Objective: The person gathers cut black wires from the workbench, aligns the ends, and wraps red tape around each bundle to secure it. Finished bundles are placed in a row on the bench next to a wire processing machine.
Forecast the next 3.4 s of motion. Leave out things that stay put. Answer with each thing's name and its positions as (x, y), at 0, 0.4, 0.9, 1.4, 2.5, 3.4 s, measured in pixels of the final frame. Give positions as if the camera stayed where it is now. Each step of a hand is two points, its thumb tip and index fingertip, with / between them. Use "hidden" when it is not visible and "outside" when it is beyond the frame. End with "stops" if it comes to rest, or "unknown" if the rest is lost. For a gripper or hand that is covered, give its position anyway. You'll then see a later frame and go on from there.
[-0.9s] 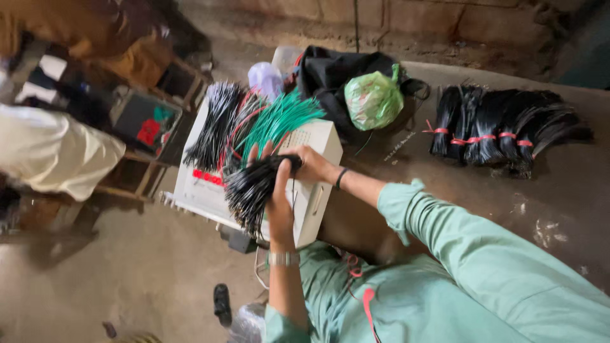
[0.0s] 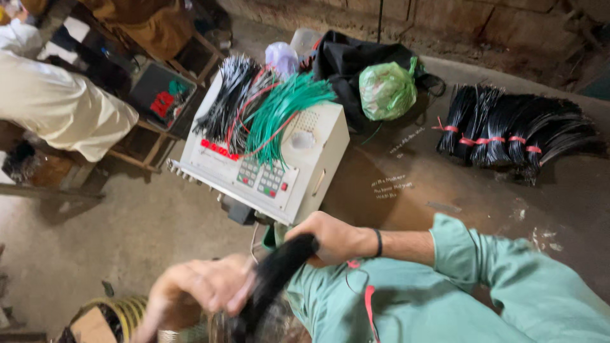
bundle of black wires: (272, 278) (296, 297) (287, 278) (301, 261) (363, 228) (382, 204)
red tape strip: (369, 305) (369, 305) (366, 253) (364, 225) (365, 230) hidden
left hand: (237, 223)/(249, 208) (311, 314)/(315, 300) (311, 301)/(309, 296) (299, 271)/(303, 248) (382, 245)/(368, 252) (397, 220)/(393, 224)
right hand: (309, 260)/(293, 254) (294, 288)/(293, 279) outside (336, 264)/(333, 260) (379, 249)/(372, 255) (396, 220)/(391, 221)

